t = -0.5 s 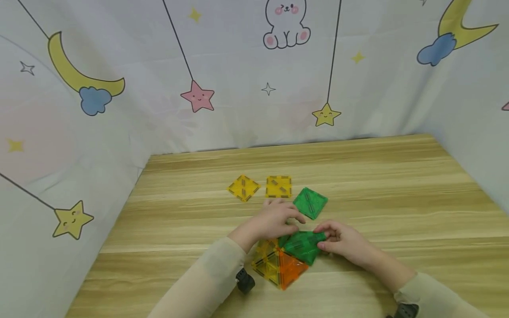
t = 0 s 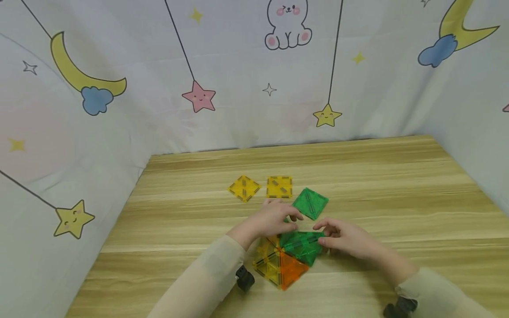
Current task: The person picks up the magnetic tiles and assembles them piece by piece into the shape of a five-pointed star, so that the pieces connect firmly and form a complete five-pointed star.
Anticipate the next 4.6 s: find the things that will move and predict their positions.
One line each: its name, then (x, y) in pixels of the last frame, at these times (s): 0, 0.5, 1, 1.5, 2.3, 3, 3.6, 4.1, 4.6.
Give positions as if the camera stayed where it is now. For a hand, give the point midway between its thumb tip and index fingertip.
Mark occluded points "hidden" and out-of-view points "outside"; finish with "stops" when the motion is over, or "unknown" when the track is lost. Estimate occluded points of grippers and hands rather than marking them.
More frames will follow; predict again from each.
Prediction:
green magnetic tile pair: (310, 203) (309, 204) (310, 204) (308, 205) (306, 207) (292, 203) (283, 215) (271, 219) (252, 235)
left hand: (295, 222) (293, 203) (296, 203) (294, 204) (296, 202) (285, 184) (271, 200) (258, 207) (240, 221)
right hand: (310, 233) (315, 205) (312, 202) (311, 204) (309, 194) (295, 188) (282, 197) (276, 201) (275, 207)

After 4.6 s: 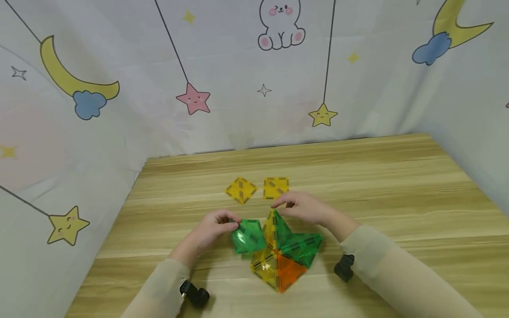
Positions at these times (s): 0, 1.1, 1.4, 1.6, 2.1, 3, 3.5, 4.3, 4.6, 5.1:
green magnetic tile pair: (249, 237) (254, 250) (256, 251) (254, 251) stops
left hand: (236, 223) (239, 239) (240, 240) (241, 233) (245, 205) (259, 190) (267, 195) (266, 196) (265, 195) (266, 187)
right hand: (271, 209) (268, 211) (268, 212) (270, 210) (281, 197) (288, 193) (283, 194) (282, 194) (281, 189) (281, 185)

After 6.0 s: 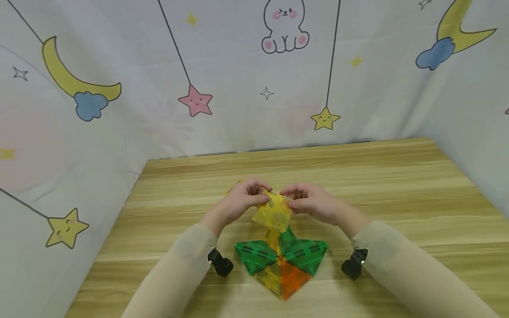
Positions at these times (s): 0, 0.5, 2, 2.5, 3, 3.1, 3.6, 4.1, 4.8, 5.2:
yellow magnetic tile pair: (273, 212) (279, 222) (293, 245) (299, 268) (302, 278) (302, 279) (302, 277) stops
multicolored magnetic tile star assembly: (282, 261) (282, 261) (282, 261) (282, 261) (282, 261) (282, 261) (286, 275) (286, 269) (283, 267) (282, 260)
left hand: (265, 193) (268, 204) (280, 228) (283, 257) (286, 265) (287, 267) (283, 261) (281, 255) (280, 253) (271, 248)
right hand: (279, 198) (282, 207) (294, 243) (302, 268) (304, 277) (304, 279) (304, 279) (304, 269) (303, 270) (303, 245)

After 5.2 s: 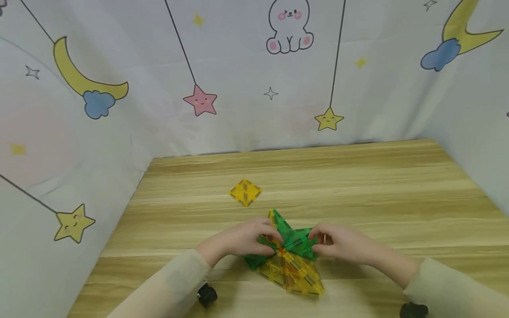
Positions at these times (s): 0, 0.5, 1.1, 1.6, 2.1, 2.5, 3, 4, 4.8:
green magnetic tile pair: (301, 242) (303, 241) (309, 244) (312, 247) (317, 250) (322, 252) stops
green magnetic tile pair: (258, 256) (261, 251) (267, 237) (267, 231) (272, 230) (278, 229) (283, 226) (280, 230) (280, 230)
multicolored magnetic tile star assembly: (282, 254) (282, 251) (286, 244) (287, 243) (292, 242) (297, 243) stops
left hand: (273, 247) (253, 247) (261, 231) (255, 221) (258, 217) (263, 214) (270, 211) (237, 194) (236, 201)
right hand: (304, 244) (303, 237) (312, 241) (316, 244) (321, 247) (326, 249) (328, 251) (314, 226) (306, 216)

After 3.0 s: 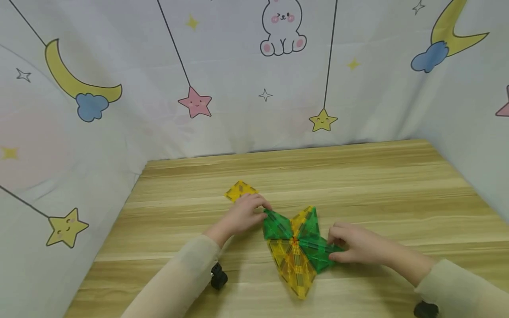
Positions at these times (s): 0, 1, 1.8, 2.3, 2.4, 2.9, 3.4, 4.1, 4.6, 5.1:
yellow magnetic tile pair: (241, 191) (241, 193) (237, 202) (234, 212) (234, 214) (235, 220) (233, 222) (235, 226) stops
multicolored magnetic tile star assembly: (295, 241) (282, 245) stops
left hand: (265, 212) (233, 195) (232, 203) (227, 215) (227, 216) (224, 223) (221, 220) (225, 225) stops
right hand: (323, 251) (309, 226) (302, 216) (283, 215) (278, 214) (248, 214) (242, 217) (241, 222) stops

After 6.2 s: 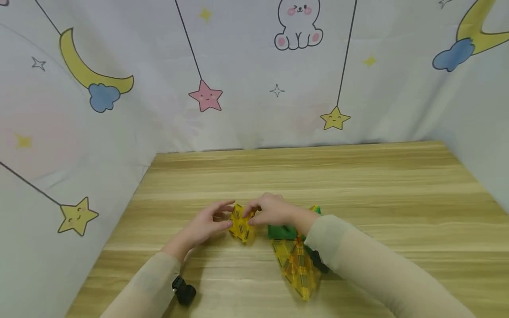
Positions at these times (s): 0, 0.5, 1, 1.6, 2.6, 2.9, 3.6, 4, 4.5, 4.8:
green magnetic tile pair: (281, 231) (281, 231) (281, 231) (281, 231) (285, 220) stops
yellow magnetic tile pair: (241, 223) (248, 225) (258, 237) (265, 250) (275, 245) stops
left hand: (230, 210) (239, 211) (244, 227) (250, 239) (255, 242) stops
right hand: (241, 220) (251, 215) (256, 222) (266, 215) (271, 208) (272, 205) (270, 206) (272, 202) (317, 220) (322, 238)

